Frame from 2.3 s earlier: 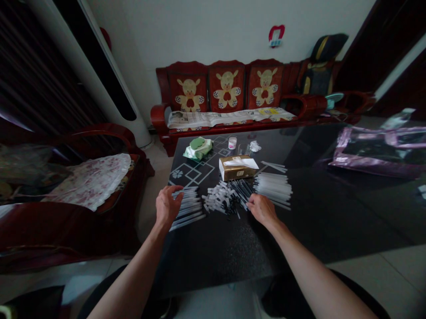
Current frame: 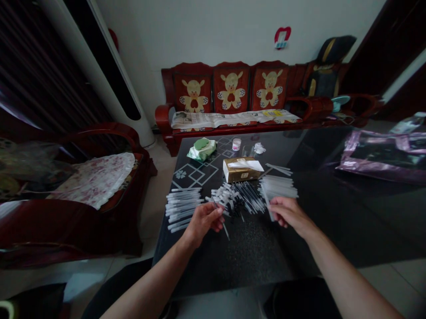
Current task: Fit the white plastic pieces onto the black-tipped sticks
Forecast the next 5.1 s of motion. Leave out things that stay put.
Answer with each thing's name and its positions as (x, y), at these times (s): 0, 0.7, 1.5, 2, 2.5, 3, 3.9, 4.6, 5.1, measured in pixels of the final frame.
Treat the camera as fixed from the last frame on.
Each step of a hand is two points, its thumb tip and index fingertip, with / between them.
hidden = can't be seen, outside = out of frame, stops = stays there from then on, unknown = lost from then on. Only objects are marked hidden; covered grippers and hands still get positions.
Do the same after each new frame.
thin black-tipped stick: (224, 226) (237, 247) hidden hidden hidden hidden hidden hidden hidden
translucent white pen barrel: (268, 204) (251, 202) (223, 221) (212, 207) (213, 209) (214, 212) stops
left hand: (224, 209)/(225, 211) (246, 236)/(250, 242) (223, 208)/(225, 202) (216, 207)/(215, 204) (220, 208)/(217, 207) (223, 210)/(220, 209) (224, 211)/(221, 209) stops
right hand: (268, 206)/(270, 211) (250, 205)/(249, 210) (247, 207)/(248, 214) (265, 201)/(262, 203) (244, 206)/(243, 205) (236, 213)/(237, 211) (235, 213)/(233, 210) (232, 209)/(232, 219) (234, 207)/(232, 217)

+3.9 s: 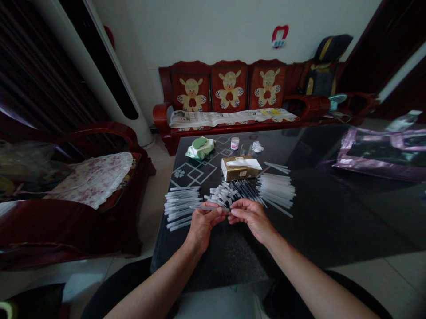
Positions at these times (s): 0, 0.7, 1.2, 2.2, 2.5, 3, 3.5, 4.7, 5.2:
translucent white pen barrel: (214, 209) (214, 209) (214, 210) (200, 203) (205, 205) (230, 218) (231, 218) (229, 214) (211, 199)
left hand: (222, 209)/(219, 207) (223, 210)/(221, 209) (223, 211)/(220, 209) (206, 198)/(205, 201) (210, 201)/(209, 203) (233, 218)/(242, 227) (232, 217)/(241, 229) (231, 216)/(230, 230) (214, 201)/(217, 207)
right hand: (233, 210)/(232, 208) (231, 207)/(231, 217) (232, 205)/(231, 214) (233, 203)/(231, 196) (231, 202)/(230, 202) (240, 193)/(238, 198) (241, 191)/(239, 196) (238, 197)/(237, 205) (245, 191)/(241, 195)

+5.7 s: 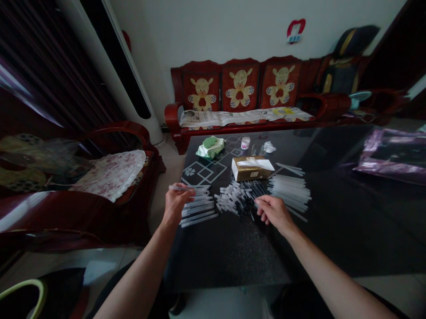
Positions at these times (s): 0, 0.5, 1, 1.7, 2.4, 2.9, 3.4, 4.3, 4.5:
thin black-tipped stick: hidden hidden hidden hidden (242, 225) (229, 222) (229, 226) (231, 230) (231, 231)
left hand: (194, 189)/(187, 187) (187, 197)/(185, 195) (189, 197)/(190, 195) (204, 196)/(207, 192) (237, 212)/(237, 215) (228, 205)/(228, 210) (229, 207)/(230, 213) (233, 210)/(233, 216) (233, 210)/(233, 216)
right hand: (257, 201)/(255, 204) (253, 216)/(256, 219) (259, 215)/(258, 219) (260, 215)/(260, 217) (248, 232)/(248, 236) (274, 197)/(269, 192) (271, 198)/(269, 198) (251, 199)/(245, 195) (254, 197)/(247, 195)

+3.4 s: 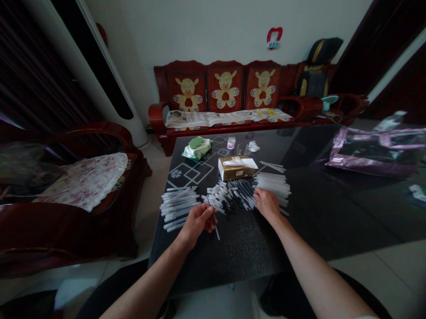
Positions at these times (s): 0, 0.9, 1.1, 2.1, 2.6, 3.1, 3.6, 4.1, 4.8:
thin black-tipped stick: (215, 225) (217, 229) (217, 230) (218, 227) (219, 228) (225, 240) (224, 247) (227, 271) hidden
translucent white pen barrel: hidden hidden hidden hidden (267, 200) (245, 195) (234, 209) (225, 226) (218, 217)
left hand: (215, 207)/(216, 213) (218, 209)/(219, 215) (218, 209)/(219, 215) (216, 207)/(218, 213) (218, 210)/(221, 214) (233, 225)/(235, 234) (232, 223)/(230, 223) (228, 216)/(232, 223) (214, 207)/(216, 206)
right hand: (255, 194)/(254, 195) (237, 197)/(232, 193) (239, 195)/(233, 193) (259, 195)/(256, 196) (276, 206)/(274, 207) (244, 195)/(244, 197) (234, 205)/(235, 211) (226, 221)/(229, 231) (246, 202)/(246, 203)

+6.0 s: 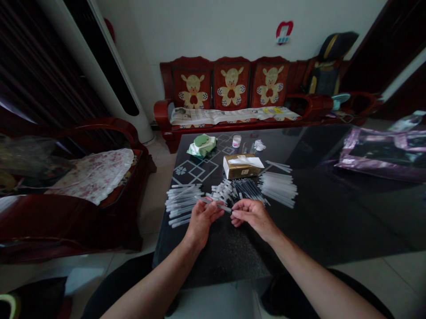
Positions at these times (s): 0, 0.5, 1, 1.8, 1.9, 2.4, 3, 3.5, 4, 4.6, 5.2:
translucent white pen barrel: (218, 206) (219, 206) (219, 206) (219, 206) (219, 205) (219, 206) (218, 208) (201, 199) (208, 205) (214, 207) (222, 208)
left hand: (217, 202)/(214, 202) (217, 202)/(213, 201) (218, 203)/(214, 202) (219, 203)/(215, 204) (218, 203)/(215, 203) (218, 203)/(215, 204) (219, 205)/(216, 205) (208, 195)/(206, 200) (212, 200)/(211, 205) (216, 202)/(219, 207) (203, 192)/(207, 194)
right hand: (234, 212)/(233, 210) (234, 211)/(234, 209) (234, 210)/(234, 209) (236, 203)/(233, 215) (234, 206)/(232, 211) (235, 205)/(234, 215) (234, 208)/(234, 222) (235, 203)/(234, 207) (227, 203)/(228, 205) (222, 210)/(224, 217) (224, 215)/(225, 223)

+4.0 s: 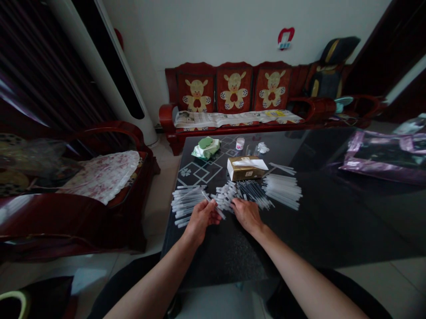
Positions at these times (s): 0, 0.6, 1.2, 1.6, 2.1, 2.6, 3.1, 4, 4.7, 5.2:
translucent white pen barrel: (214, 206) (220, 208) (228, 209) (220, 212) (222, 212) (223, 213) (223, 211) (184, 191) hidden hidden
translucent white pen barrel: hidden hidden hidden hidden hidden hidden hidden hidden (277, 199) (257, 205)
left hand: (218, 200)/(217, 206) (222, 203)/(225, 207) (210, 193)/(212, 195) (207, 192)/(206, 188) (210, 195)/(210, 192) (214, 199)/(217, 197) (215, 200)/(218, 197) (186, 199)/(186, 197) (185, 200)/(186, 198) (230, 206)/(229, 201)
right hand: (231, 205)/(232, 207) (227, 211)/(230, 217) (230, 215)/(230, 223) (230, 223)/(229, 229) (230, 221)/(232, 228) (229, 218)/(228, 227) (234, 214)/(229, 224) (245, 211)/(243, 220) (286, 204)/(285, 204) unknown

